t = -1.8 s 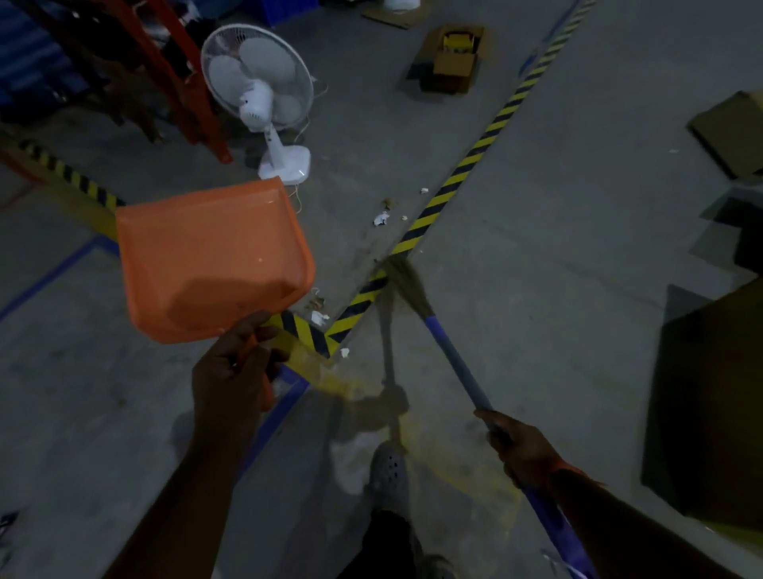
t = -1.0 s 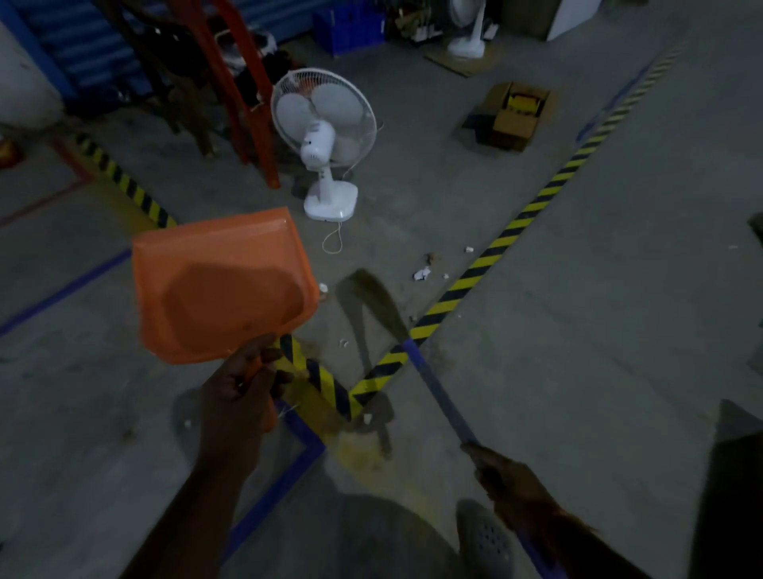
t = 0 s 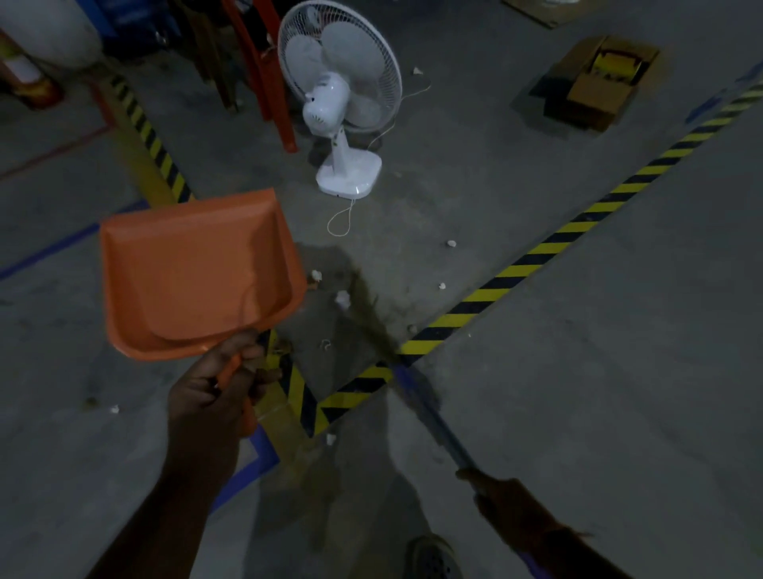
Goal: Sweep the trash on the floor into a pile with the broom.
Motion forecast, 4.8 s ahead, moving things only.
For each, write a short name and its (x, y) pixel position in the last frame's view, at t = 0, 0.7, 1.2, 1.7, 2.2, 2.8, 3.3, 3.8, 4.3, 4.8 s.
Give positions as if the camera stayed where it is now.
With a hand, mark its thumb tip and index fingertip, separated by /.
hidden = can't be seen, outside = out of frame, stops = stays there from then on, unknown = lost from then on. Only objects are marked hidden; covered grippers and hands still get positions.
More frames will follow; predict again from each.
orange plastic dustpan: (203, 279) (149, 325) (150, 344) (25, 389) outside outside outside outside outside outside
grass broom with blue and silver handle: (435, 424) (515, 417) (387, 491) (391, 472) (352, 541) outside outside outside outside outside
paper and cardboard scraps: (341, 298) outside stops
left hand: (250, 364)/(254, 336) (201, 423)/(206, 390) (199, 445)/(204, 407) (97, 488)/(102, 454) outside outside outside outside outside outside
right hand: (480, 495)/(460, 466) (544, 494)/(529, 470) outside/(408, 559) (410, 548)/(395, 520) outside outside outside outside outside outside

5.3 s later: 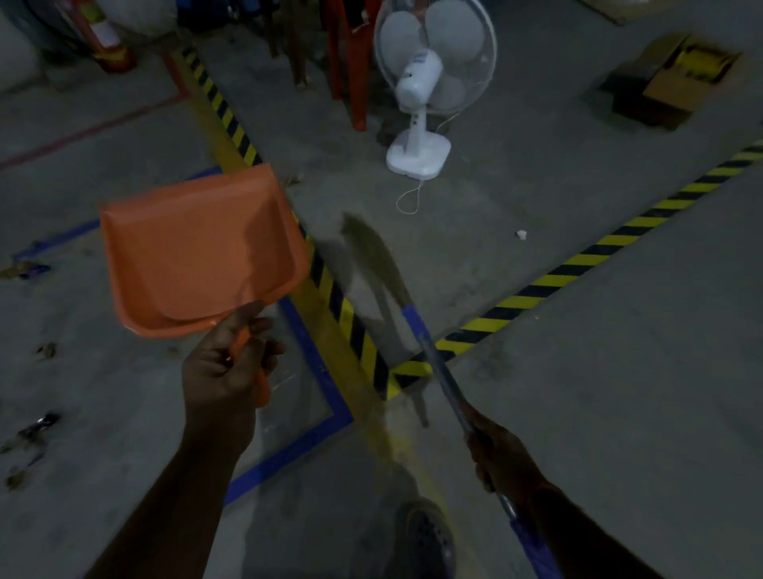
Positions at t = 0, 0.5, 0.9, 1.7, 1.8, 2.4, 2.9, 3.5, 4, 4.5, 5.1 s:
orange plastic dustpan: (205, 255) (374, 166) (370, 184) (146, 212) (103, 226) outside outside outside outside outside outside
grass broom with blue and silver handle: (446, 380) (580, 333) (553, 333) (401, 350) (384, 360) (269, 373) (339, 300) (193, 353) (296, 219) (273, 234) (300, 239)
left hand: (257, 337)/(258, 307) (395, 248)/(399, 225) (389, 257)/(395, 234) (187, 290)/(195, 265) (151, 303)/(158, 278) outside (22, 381)/(21, 353) outside (23, 269)/(18, 247) (62, 233)/(66, 222) outside
right hand: (469, 433)/(462, 402) (583, 357)/(583, 331) (557, 352)/(552, 334) (409, 388)/(404, 363) (391, 396)/(384, 375) (294, 415)/(278, 395) (346, 321)/(341, 310) (240, 381)/(221, 369) (308, 239)/(300, 232) (299, 249)/(287, 243) (319, 266)/(310, 258)

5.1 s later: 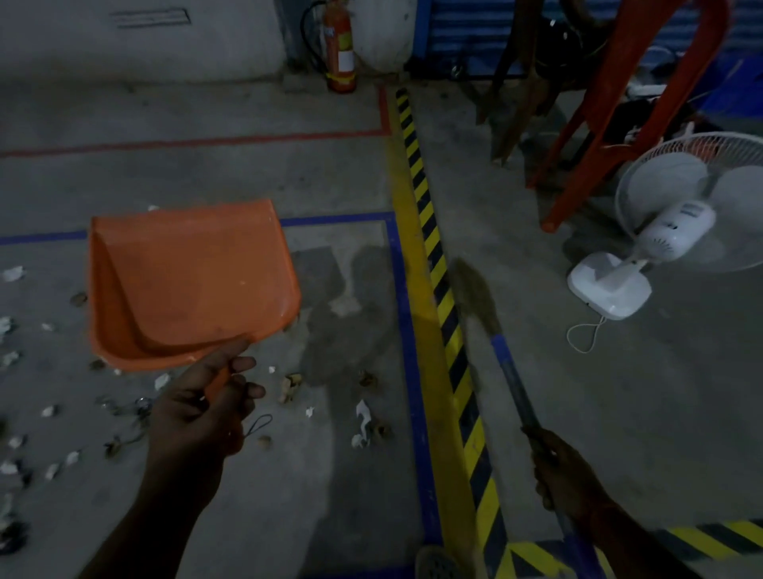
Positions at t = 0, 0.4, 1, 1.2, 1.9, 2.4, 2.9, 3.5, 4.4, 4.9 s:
orange plastic dustpan: (193, 289) (62, 380) outside outside outside outside outside outside outside outside
grass broom with blue and silver handle: (522, 402) (428, 472) outside outside outside outside outside outside outside outside
paper and cardboard scraps: (78, 412) (78, 412) (78, 412) (78, 412) (1, 493) outside outside outside outside outside
left hand: (240, 376)/(251, 351) (120, 479)/(133, 446) outside outside outside outside outside outside outside outside
right hand: (542, 456)/(528, 433) (452, 552)/(444, 521) outside outside outside outside outside outside outside outside

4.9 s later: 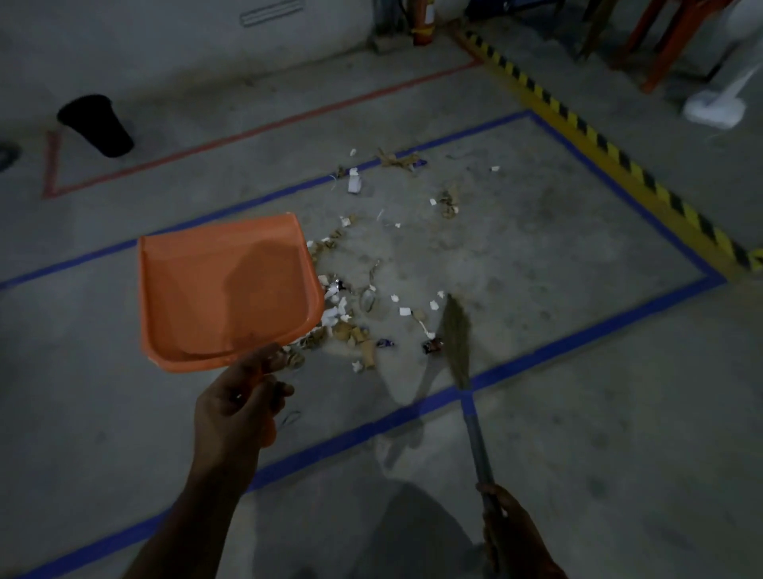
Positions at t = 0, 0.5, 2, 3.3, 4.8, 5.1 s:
orange plastic dustpan: (229, 296) (146, 349) (360, 180) (468, 67) (448, 61) (431, 71)
grass broom with blue and silver handle: (476, 439) (328, 457) (466, 335) (533, 190) (537, 116) (517, 121)
paper and cardboard scraps: (337, 316) (293, 339) (367, 290) (380, 229) stops
left hand: (267, 377)/(275, 350) (166, 429)/(178, 406) (387, 243)/(394, 219) (496, 111)/(495, 93) (479, 96)/(473, 85) (461, 99)/(452, 91)
right hand: (485, 506)/(475, 488) (324, 496)/(319, 478) (484, 384)/(471, 367) (560, 201)/(547, 199) (553, 125)/(541, 123) (532, 126)/(522, 127)

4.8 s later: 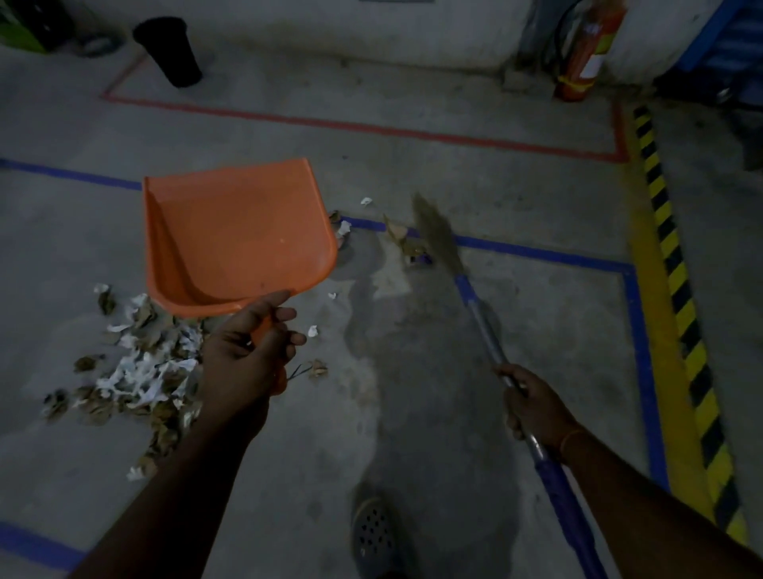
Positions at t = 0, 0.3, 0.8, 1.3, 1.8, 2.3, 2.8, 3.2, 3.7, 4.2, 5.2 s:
orange plastic dustpan: (238, 242) (254, 227) (203, 264) (210, 197) (172, 235) (91, 305) (76, 342) (93, 434) outside outside hidden
grass broom with blue and silver handle: (497, 356) (495, 325) (416, 332) (463, 254) (401, 254) (323, 295) (373, 309) (431, 367) (425, 488) (339, 560) outside
paper and cardboard scraps: (153, 372) (153, 372) (277, 301) (282, 260) (253, 272) (199, 315) (211, 337) (232, 354) (232, 354) (176, 405) outside
left hand: (281, 327)/(288, 299) (297, 294)/(297, 270) (274, 322)/(265, 296) (284, 265)/(275, 234) (238, 281)/(227, 257) (174, 340)/(158, 316) (191, 379)/(168, 349) (228, 479)/(206, 441) outside outside unknown
right hand: (510, 391)/(494, 373) (509, 349)/(495, 339) (445, 354)/(426, 350) (487, 279)/(470, 271) (421, 269)/(409, 267) (345, 305)/(331, 306) (399, 326)/(379, 323) (469, 402)/(447, 395) (461, 549)/(439, 536) outside outside

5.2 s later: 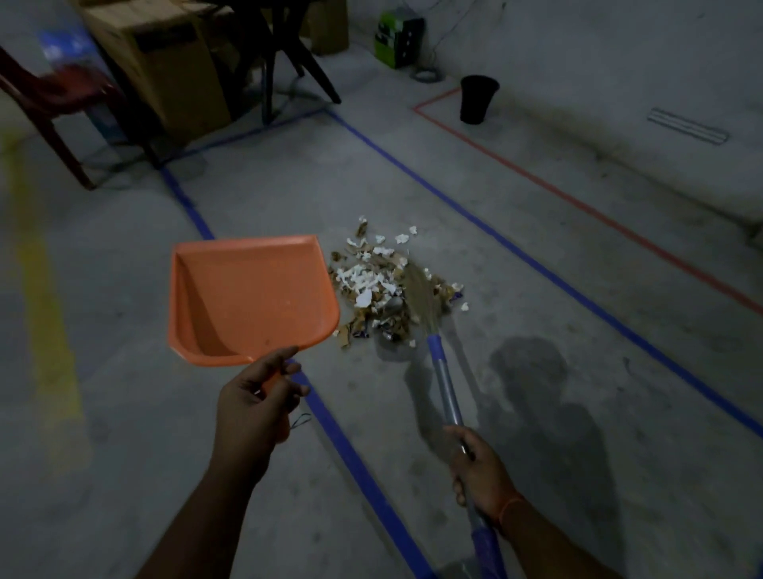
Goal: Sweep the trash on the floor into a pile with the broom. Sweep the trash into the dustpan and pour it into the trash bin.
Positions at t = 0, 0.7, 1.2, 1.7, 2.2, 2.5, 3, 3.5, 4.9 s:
orange plastic dustpan: (252, 302) (353, 206) (394, 171) (457, 156) (460, 138) (453, 140) (499, 74) outside (495, 26)
grass broom with blue and silver handle: (451, 404) (509, 312) (512, 221) (540, 210) (502, 159) (486, 168) (506, 109) (543, 46) (428, 42)
paper and cardboard scraps: (379, 290) (399, 272) (405, 273) (422, 259) (414, 262) (415, 260) (445, 210) (382, 297) (382, 297)
left hand: (290, 382)/(297, 351) (388, 262)/(388, 240) (425, 207)/(423, 192) (485, 186)/(479, 173) (485, 162)/(477, 151) (478, 161)/(469, 153) (516, 97)/(506, 91) (563, 30)/(557, 16) (502, 42)/(493, 38)
right hand: (456, 455)/(444, 436) (533, 352)/(517, 338) (527, 231)/(516, 230) (582, 216)/(569, 218) (515, 162)/(508, 164) (500, 167)/(493, 170) (524, 107)/(519, 107) (564, 52)/(552, 49) (430, 44)/(424, 45)

